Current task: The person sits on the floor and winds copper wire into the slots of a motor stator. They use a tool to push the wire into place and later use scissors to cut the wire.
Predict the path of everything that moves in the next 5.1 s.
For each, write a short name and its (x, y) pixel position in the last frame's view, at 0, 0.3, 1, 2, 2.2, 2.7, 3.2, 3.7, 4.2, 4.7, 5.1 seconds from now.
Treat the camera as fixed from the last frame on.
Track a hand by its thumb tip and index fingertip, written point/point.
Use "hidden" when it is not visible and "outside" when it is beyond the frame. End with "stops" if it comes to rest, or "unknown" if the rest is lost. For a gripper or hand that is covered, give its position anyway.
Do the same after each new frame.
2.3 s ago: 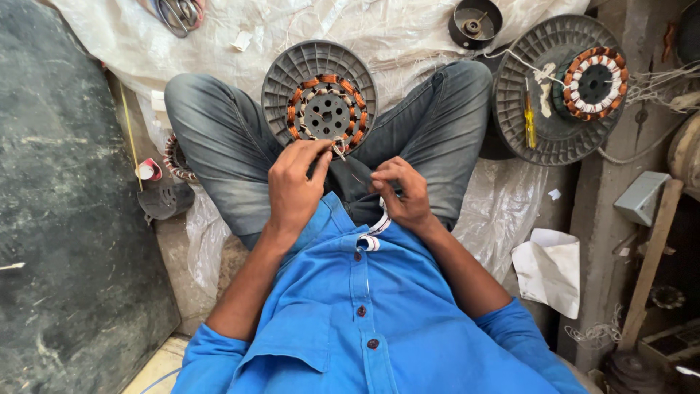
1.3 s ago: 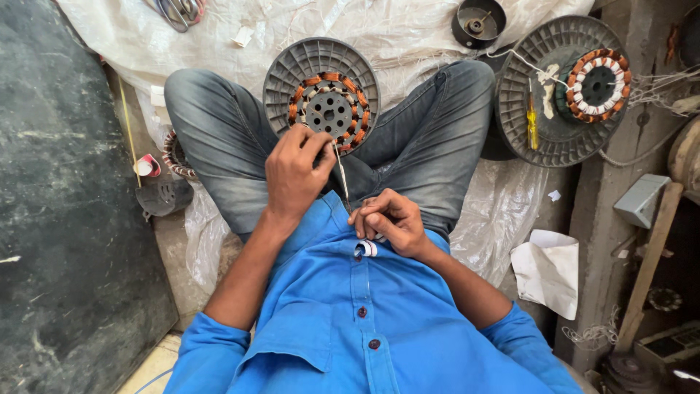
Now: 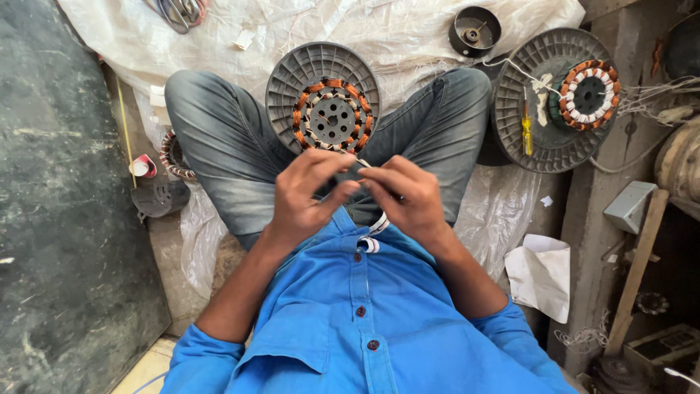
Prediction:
white string with thin wire threader: (360, 161) (366, 160) (355, 155) (345, 148) (344, 147) (346, 150) (347, 150) (347, 152) (352, 156) (347, 150) (346, 151)
left hand: (355, 183)/(348, 163) (351, 181)/(345, 172) (349, 167)/(344, 161) (334, 152)/(334, 138) (338, 154)/(336, 138) (339, 152)/(335, 136) (339, 144)/(337, 134) (337, 144)/(337, 136) (337, 149)/(341, 140) (340, 169)/(340, 141) (339, 163)/(337, 150)
right hand: (370, 183)/(367, 171) (368, 184)/(369, 174) (366, 166)/(372, 158) (358, 138)/(364, 140) (357, 142)/(365, 143) (359, 140)/(364, 142) (362, 143)/(365, 143) (361, 147)/(366, 149) (367, 146)/(370, 147) (356, 128)/(362, 126) (344, 125)/(351, 121)

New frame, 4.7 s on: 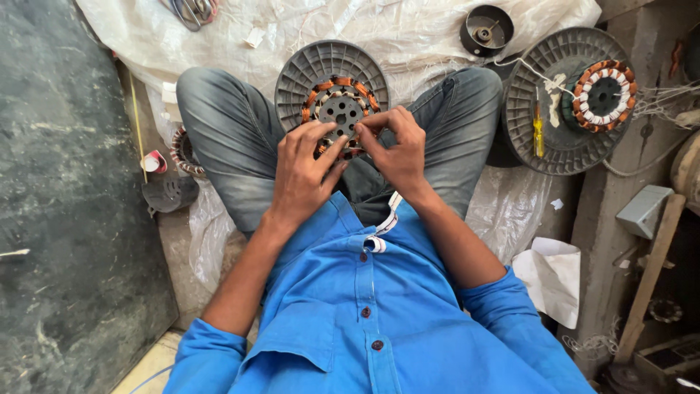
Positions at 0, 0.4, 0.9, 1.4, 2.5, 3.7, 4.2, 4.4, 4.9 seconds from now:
white string with thin wire threader: (350, 148) (349, 148) (350, 142) (357, 135) (349, 144) (341, 142) (357, 131) (369, 128) (359, 135)
left hand: (343, 166)/(343, 138) (342, 160)/(340, 147) (351, 158)/(347, 151) (385, 209)/(379, 203) (351, 149)/(342, 145) (351, 150)/(339, 119) (344, 152)/(337, 142) (342, 150)/(337, 138) (339, 148)/(338, 138)
right hand: (360, 125)/(365, 123) (347, 123)/(354, 118) (353, 130)/(358, 109) (359, 144)/(363, 123) (357, 147)/(358, 138) (347, 146)/(343, 132) (401, 88)/(399, 86) (422, 71)/(418, 68) (364, 82)/(372, 63)

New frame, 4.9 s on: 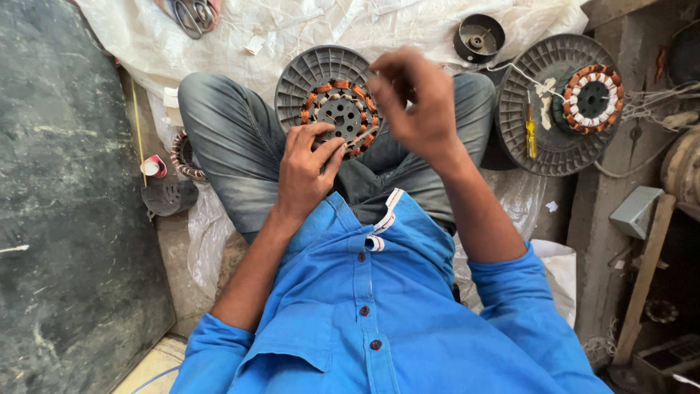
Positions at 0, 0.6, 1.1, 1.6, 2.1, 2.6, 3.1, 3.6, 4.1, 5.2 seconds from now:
large metal scissors: (191, 15) (191, 15) (191, 15) (191, 15) (191, 15) (191, 15) (191, 15) (191, 15) (191, 15) (146, 20)
white string with thin wire threader: (361, 137) (359, 151) (349, 142) (348, 156) (349, 139) (344, 142) (345, 117) (337, 117) (315, 109) (316, 130)
copper-wound motor stator with grey core: (339, 119) (340, 116) (339, 118) (337, 114) (340, 116) (338, 119) (340, 124) (339, 122) (329, 113) (322, 143)
left hand: (341, 150)/(340, 140) (347, 156)/(343, 140) (346, 158)/(340, 142) (345, 155)/(341, 140) (346, 153)/(345, 140) (341, 141)/(340, 132) (341, 118)/(338, 107) (337, 110)/(334, 102) (306, 91)/(303, 87) (187, 37)/(151, 12)
right hand: (366, 85)/(374, 67) (377, 172)/(381, 162) (355, 114)/(359, 123) (356, 172)/(363, 172) (349, 137)/(351, 137) (355, 173)/(356, 162) (357, 148)/(379, 111) (354, 147)/(365, 128) (338, 152)/(342, 138) (312, 159)/(313, 148)

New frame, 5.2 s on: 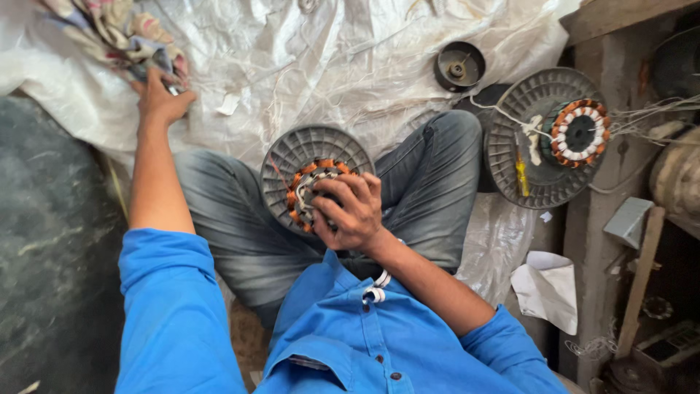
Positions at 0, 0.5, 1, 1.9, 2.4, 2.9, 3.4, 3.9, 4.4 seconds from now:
large metal scissors: (162, 74) (226, 144) (384, 195) (432, 213) (420, 225) (410, 226) (408, 226) (408, 223) (437, 216)
white string with thin wire threader: (305, 197) (305, 197) (305, 197) (339, 204) (347, 208) (341, 211) (340, 209) (341, 207) (322, 175)
copper-wound motor stator with grey core: (325, 198) (342, 188) (342, 188) (346, 180) stops
left hand: (199, 87)/(166, 66) (244, 206)/(238, 182) (373, 243)/(370, 216) (342, 205)/(345, 190) (335, 194)/(342, 188) (335, 194)/(344, 188) (334, 191)/(343, 186) (336, 187)/(345, 182) (310, 156)/(306, 151)
right hand: (316, 209)/(317, 200) (363, 198)/(360, 186) (387, 233)/(402, 210) (433, 248)/(450, 202) (435, 251)/(441, 210) (426, 257)/(430, 212) (422, 263)/(424, 218) (424, 263)/(426, 219) (435, 252)/(451, 211)

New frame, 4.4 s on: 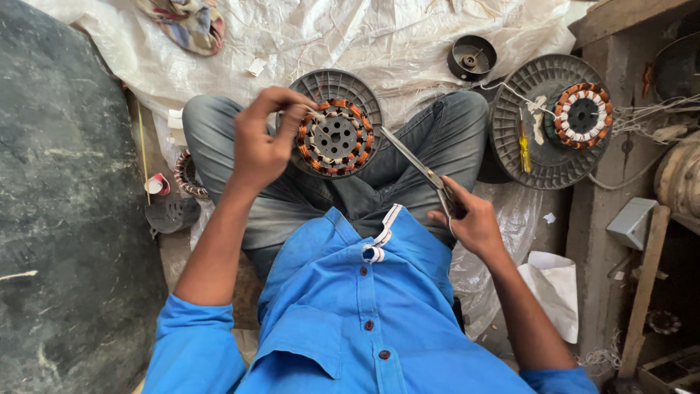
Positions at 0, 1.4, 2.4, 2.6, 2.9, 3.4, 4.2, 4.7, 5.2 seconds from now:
large metal scissors: (429, 175) (460, 205) stops
white string with thin wire threader: (313, 112) (326, 165) (412, 173) (420, 163) (420, 170) (416, 193) (433, 155) (408, 216) (397, 220)
left hand: (301, 106)/(298, 102) (289, 133)/(288, 125) (368, 189)/(368, 181) (368, 188)/(367, 179) (367, 186)/(366, 177) (368, 189)/(369, 180) (369, 186)/(369, 179) (373, 186)/(373, 178) (373, 195)/(375, 185)
right hand: (428, 218)/(443, 177) (351, 210)/(351, 205) (375, 188)/(374, 182) (375, 184)/(374, 180) (374, 183)/(373, 179) (377, 188)/(376, 181) (383, 182)/(380, 179) (379, 191)/(384, 182) (380, 196)/(386, 188)

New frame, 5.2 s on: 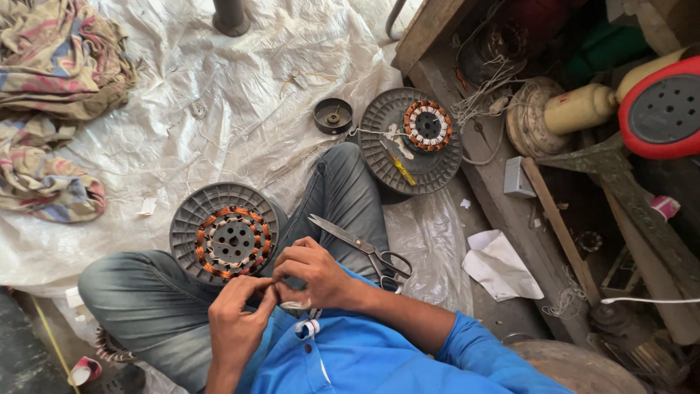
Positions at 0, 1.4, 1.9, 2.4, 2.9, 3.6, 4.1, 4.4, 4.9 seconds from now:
white string with thin wire threader: (295, 304) (278, 232) (297, 245) (295, 252) (303, 256) (265, 240) (248, 228) stops
left hand: (271, 288)/(268, 280) (267, 286)/(267, 283) (263, 288)/(262, 282) (266, 295)/(265, 289) (259, 292)/(261, 291) (224, 287)/(232, 280) (218, 283)/(222, 278) stops
right hand: (277, 286)/(277, 278) (272, 284)/(273, 277) (272, 280)/(272, 277) (274, 289)/(272, 283) (278, 290)/(279, 283) (304, 258)/(303, 263) (282, 253)/(289, 258) (287, 250)/(291, 255) (291, 249)/(289, 252)

